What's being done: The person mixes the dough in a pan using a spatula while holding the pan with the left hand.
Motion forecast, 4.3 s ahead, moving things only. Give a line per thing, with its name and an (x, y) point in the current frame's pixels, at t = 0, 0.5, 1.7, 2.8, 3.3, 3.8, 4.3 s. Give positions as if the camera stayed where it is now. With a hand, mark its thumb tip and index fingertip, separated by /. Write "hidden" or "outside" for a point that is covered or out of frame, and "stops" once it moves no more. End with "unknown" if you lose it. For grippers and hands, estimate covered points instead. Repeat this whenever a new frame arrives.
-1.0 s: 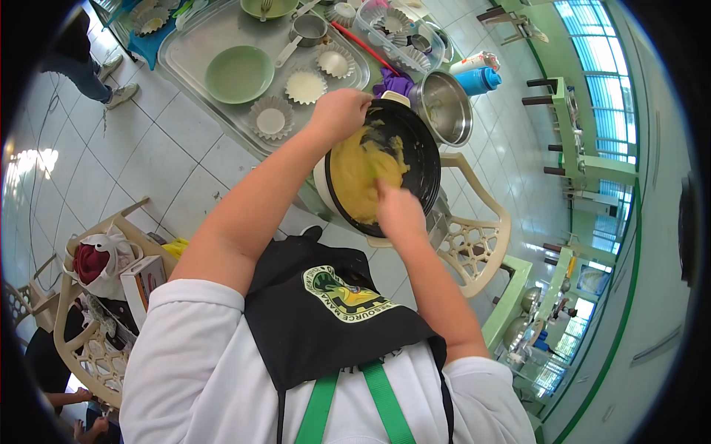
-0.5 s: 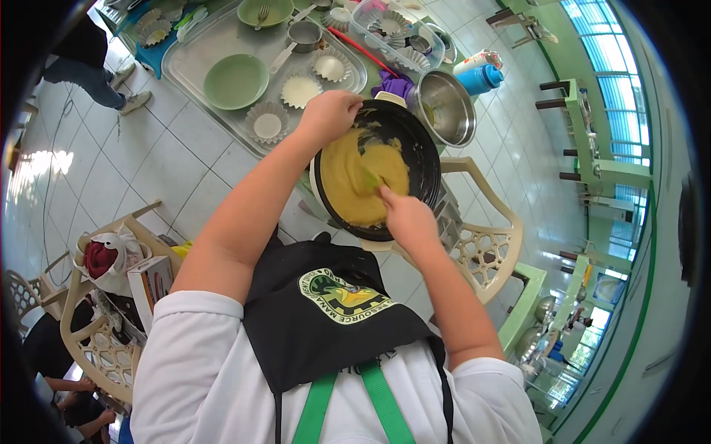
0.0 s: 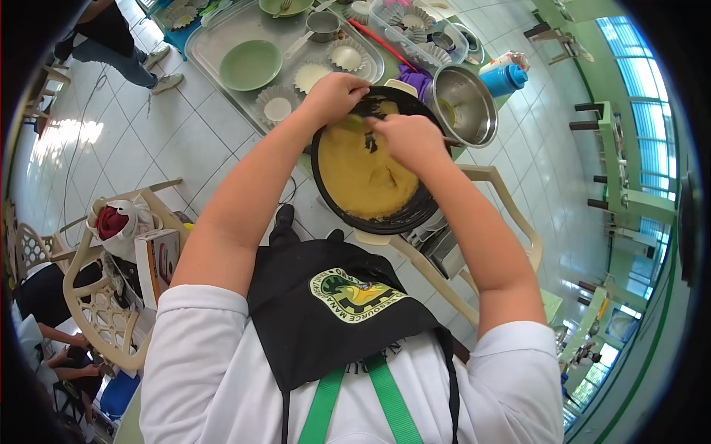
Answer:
yellow-green spatula: (362, 121) (416, 137) (401, 171) (389, 168) (403, 183) (420, 140) (382, 163)
right hand: (394, 134)/(379, 124) (452, 145)/(431, 134) (428, 211)/(417, 183) (427, 192)/(406, 175) (438, 208)/(417, 188) (452, 160)/(437, 153) (425, 179)/(405, 169)

